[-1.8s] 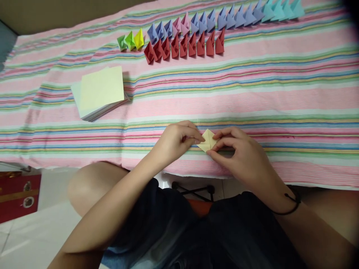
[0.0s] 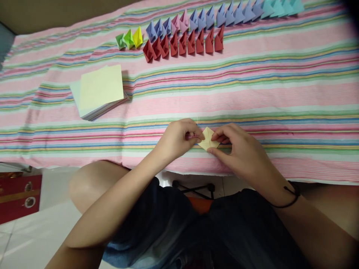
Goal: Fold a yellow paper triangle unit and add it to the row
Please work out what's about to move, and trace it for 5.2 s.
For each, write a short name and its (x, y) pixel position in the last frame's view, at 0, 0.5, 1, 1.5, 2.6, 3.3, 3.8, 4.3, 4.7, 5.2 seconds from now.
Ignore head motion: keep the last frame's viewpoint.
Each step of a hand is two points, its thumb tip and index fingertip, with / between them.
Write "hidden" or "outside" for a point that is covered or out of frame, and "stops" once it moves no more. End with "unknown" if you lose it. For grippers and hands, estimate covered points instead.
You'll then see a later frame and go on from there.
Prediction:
left hand: (197, 139)/(205, 141) (203, 139)/(209, 139) (193, 142)/(211, 136) (194, 142)/(211, 136) (199, 140)/(211, 137) (210, 138)/(211, 137) (203, 146)/(208, 142) (204, 145)/(208, 147) (199, 145)/(203, 152) (206, 147)/(206, 151)
right hand: (211, 147)/(212, 141) (211, 148)/(211, 140) (211, 147)/(212, 141) (212, 147)/(212, 141) (211, 147)/(212, 141) (210, 147)/(211, 141) (211, 156)/(213, 141) stops

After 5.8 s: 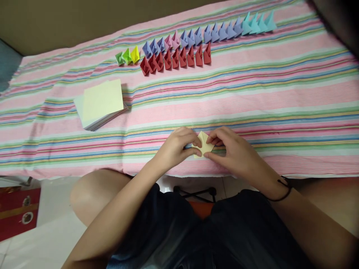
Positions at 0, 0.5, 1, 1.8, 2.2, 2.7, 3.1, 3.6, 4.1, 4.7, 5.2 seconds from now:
left hand: (203, 152)/(201, 150) (196, 147)/(200, 148) (202, 156)/(200, 151) (202, 152)/(201, 152) (203, 152)/(198, 148) (193, 143)/(198, 147) (193, 145)/(201, 147) (194, 146)/(201, 147) (197, 149)/(200, 147) (196, 149)/(200, 146) (199, 151)/(201, 147)

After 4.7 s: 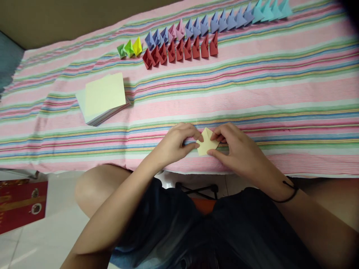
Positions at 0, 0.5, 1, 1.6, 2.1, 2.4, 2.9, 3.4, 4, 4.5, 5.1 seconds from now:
left hand: (200, 146)/(204, 142) (203, 148)/(205, 143) (200, 146)/(203, 143) (195, 142)/(204, 143) (195, 140)/(204, 143) (199, 155)/(205, 146) (204, 146)/(205, 148) (207, 149)/(212, 155) (205, 142)/(203, 143) (199, 140)/(204, 142) (203, 139)/(207, 140)
right hand: (211, 148)/(213, 142) (211, 148)/(213, 142) (210, 149)/(213, 142) (211, 148)/(213, 142) (211, 148)/(213, 142) (210, 148)/(212, 141) (212, 156)/(213, 142) (213, 155)/(212, 142) (212, 146)/(212, 142) stops

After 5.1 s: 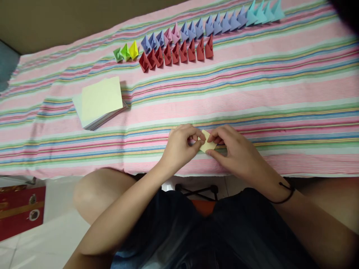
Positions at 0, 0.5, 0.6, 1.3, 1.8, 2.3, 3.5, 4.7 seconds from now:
left hand: (201, 141)/(204, 142) (201, 143)/(203, 137) (201, 144)/(203, 136) (201, 143)/(202, 132) (202, 146)/(201, 140) (201, 148)/(199, 142) (202, 146)/(201, 138) (202, 144)/(201, 132)
right hand: (210, 148)/(209, 143) (209, 148)/(209, 143) (210, 148)/(209, 144) (211, 148)/(209, 145) (209, 149)/(200, 137) (208, 148)/(204, 128) stops

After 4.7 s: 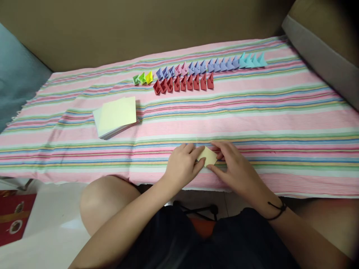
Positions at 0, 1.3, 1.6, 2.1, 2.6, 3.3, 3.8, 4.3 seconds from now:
pale yellow folded origami paper: (208, 157) (217, 162) (220, 163) (209, 153) (213, 149) (212, 160) stops
left hand: (204, 159)/(204, 148) (205, 157)/(213, 162) (206, 160)/(215, 160) (210, 152)/(203, 146) (208, 153)/(211, 148) (207, 164)/(211, 163) (211, 168)/(211, 166) (210, 164)/(213, 162)
right hand: (210, 162)/(208, 145) (223, 155)/(219, 153) (220, 161)/(218, 155) (214, 154)/(212, 143) (219, 154)/(216, 144) (216, 165)/(210, 156) (227, 162)/(217, 166) (222, 165)/(215, 164)

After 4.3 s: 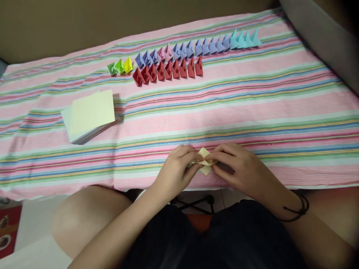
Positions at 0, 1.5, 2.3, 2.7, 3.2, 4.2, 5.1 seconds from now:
pale yellow folded origami paper: (205, 161) (205, 161) (208, 166) (209, 164) (208, 168) (204, 160) (203, 161)
left hand: (202, 164)/(205, 162) (198, 158)/(204, 149) (206, 162)/(209, 158) (207, 164)/(207, 157) (205, 161)/(205, 158) (195, 150)/(200, 151) (196, 152)/(203, 155)
right hand: (215, 164)/(207, 163) (210, 153)/(209, 152) (209, 158)/(206, 157) (210, 161)/(209, 150) (209, 164)/(209, 150) (211, 151)/(204, 149) (209, 155)/(204, 147)

